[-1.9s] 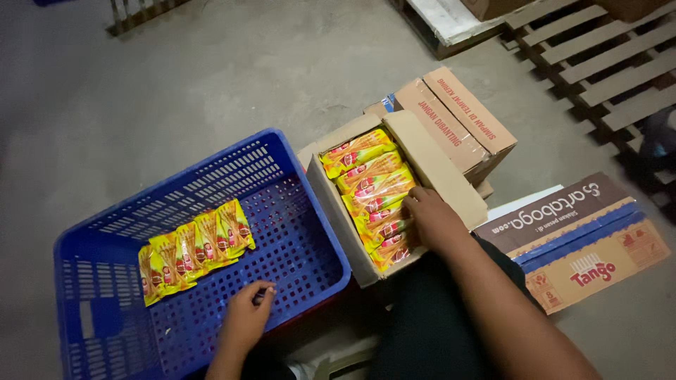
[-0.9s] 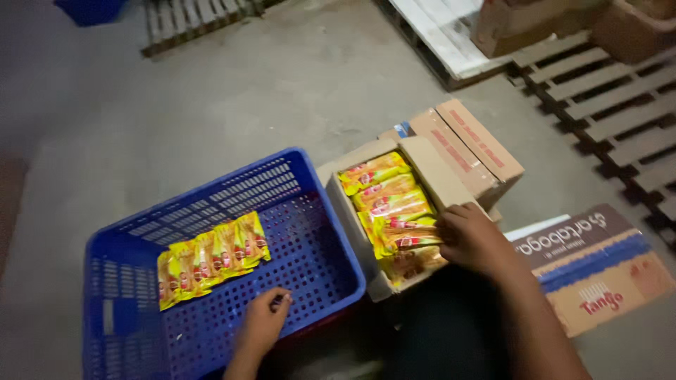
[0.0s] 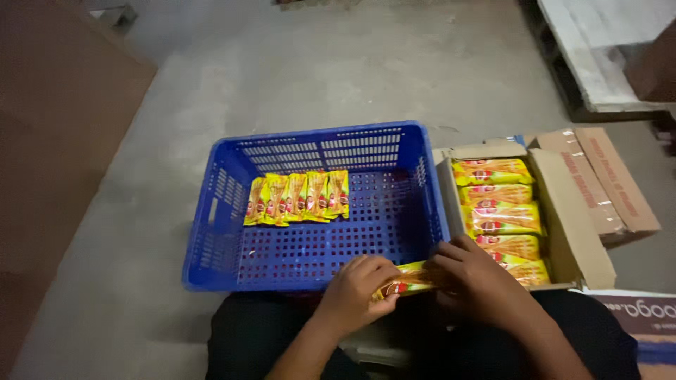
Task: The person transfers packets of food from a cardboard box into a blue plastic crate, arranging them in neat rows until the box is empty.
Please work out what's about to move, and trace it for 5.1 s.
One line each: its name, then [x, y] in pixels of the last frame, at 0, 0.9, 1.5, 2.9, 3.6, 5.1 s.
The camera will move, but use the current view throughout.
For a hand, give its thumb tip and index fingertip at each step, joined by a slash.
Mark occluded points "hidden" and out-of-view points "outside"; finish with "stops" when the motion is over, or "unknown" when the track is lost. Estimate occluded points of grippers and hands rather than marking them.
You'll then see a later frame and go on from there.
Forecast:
yellow snack packet: [412, 279] [364, 183] [361, 188] [362, 190] [357, 192] [357, 192]
left hand: [393, 295]/[399, 278] [357, 192]/[358, 191] [362, 193]/[362, 191] [371, 191]/[354, 172] [371, 259]/[373, 258] [374, 255]/[374, 259]
right hand: [439, 295]/[427, 273] [435, 258]/[431, 233] [445, 269]/[438, 241] [439, 265]/[450, 214] [433, 253]/[451, 213] [531, 240]/[532, 224]

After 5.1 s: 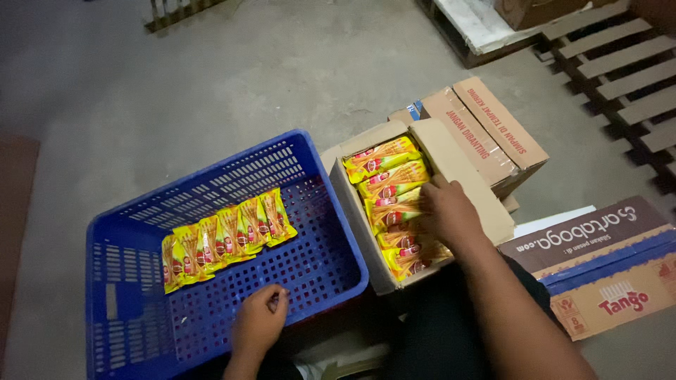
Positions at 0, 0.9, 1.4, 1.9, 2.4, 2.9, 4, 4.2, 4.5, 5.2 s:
yellow snack packet: [401, 211] [312, 318] [290, 312] [265, 219] [293, 205] [298, 205] [294, 208] stops
left hand: [283, 294]/[287, 296] [284, 375]/[273, 336] [255, 365]/[251, 346] [257, 239]/[252, 234] [292, 214]/[291, 209] [309, 214]/[295, 195] [307, 230]/[296, 212] [311, 256]/[310, 252] [309, 286]/[311, 283] [304, 285]/[301, 294]
right hand: [429, 220]/[425, 203] [342, 323]/[318, 296] [303, 322]/[285, 291] [393, 235]/[397, 224] [399, 236]/[404, 224] [401, 238]/[406, 223] [383, 238]/[389, 229] [377, 236]/[385, 229] [382, 237]/[387, 225] [406, 174]/[394, 148]

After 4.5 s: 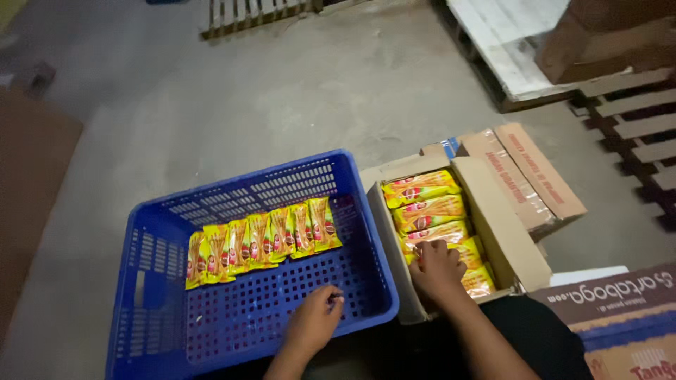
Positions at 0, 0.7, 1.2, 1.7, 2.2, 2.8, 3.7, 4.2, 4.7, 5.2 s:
yellow snack packet: [420, 188] [420, 188] [415, 193] [415, 193] [439, 200] [369, 309] [301, 281] [341, 222] [345, 216] [345, 217]
left hand: [341, 300]/[342, 297] [335, 298]/[332, 306] [335, 299]/[331, 307] [337, 295]/[333, 307] [338, 300]/[334, 310] [334, 336]/[327, 302] [296, 303]/[286, 293] [349, 230]/[336, 225] [343, 223]/[343, 223] [353, 237]/[344, 213]
right hand: [414, 263]/[419, 251] [446, 204]/[437, 178] [443, 194]/[434, 174] [438, 195]/[434, 180] [464, 222]/[464, 205] [403, 324]/[407, 319] [419, 269]/[414, 258] [420, 265]/[426, 256] [425, 273]/[434, 266] [424, 271]/[429, 262]

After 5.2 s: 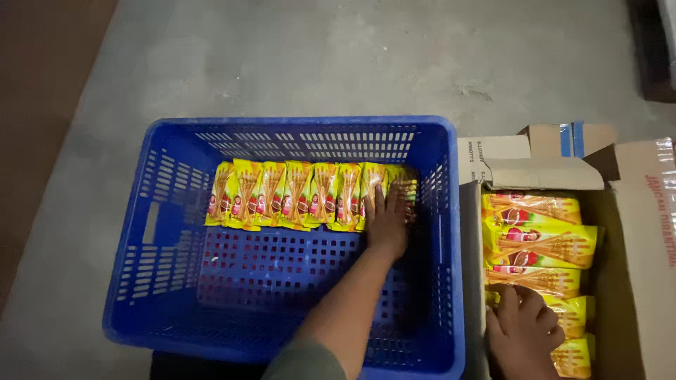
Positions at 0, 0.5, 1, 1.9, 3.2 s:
yellow snack packet: [539, 245] [539, 245] [539, 245] [539, 245] [567, 280]
left hand: [405, 227]/[402, 193] [404, 223]/[401, 189] [394, 313]/[395, 287] [375, 368]/[375, 357] [383, 366]/[376, 362]
right hand: [490, 312]/[498, 299] [486, 310]/[500, 304] [475, 306]/[493, 291] [591, 360]/[573, 321] [580, 315]/[600, 292]

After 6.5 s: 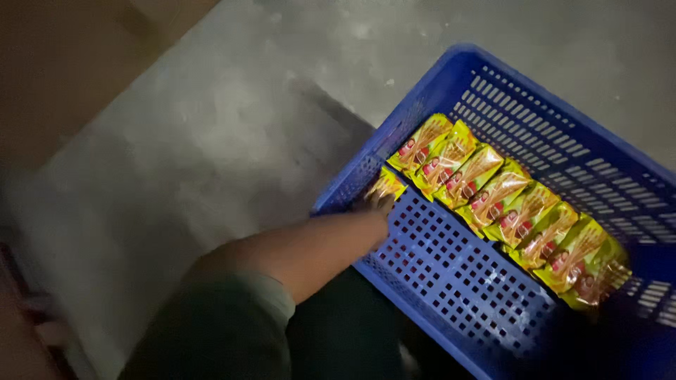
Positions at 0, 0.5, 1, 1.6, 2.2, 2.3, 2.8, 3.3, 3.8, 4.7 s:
left hand: [384, 219]/[387, 201] [382, 212]/[395, 190] [409, 225]/[412, 217] [499, 333]/[500, 326] [481, 307]/[470, 311] [472, 299]/[465, 304] [432, 276]/[435, 283] [442, 287]/[443, 292] [449, 288]/[448, 293] outside

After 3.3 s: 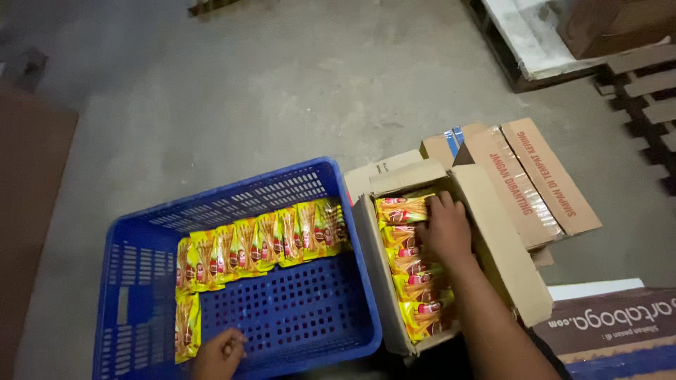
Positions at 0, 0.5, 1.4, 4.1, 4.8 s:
yellow snack packet: [407, 210] [415, 219] outside [213, 323] [204, 327]
left hand: [238, 345]/[244, 346] [239, 342]/[243, 344] outside [210, 325]/[208, 309] [238, 366]/[241, 365]
right hand: [420, 227]/[431, 203] [425, 249]/[445, 229] outside [412, 297]/[401, 280] [350, 325]/[342, 316]

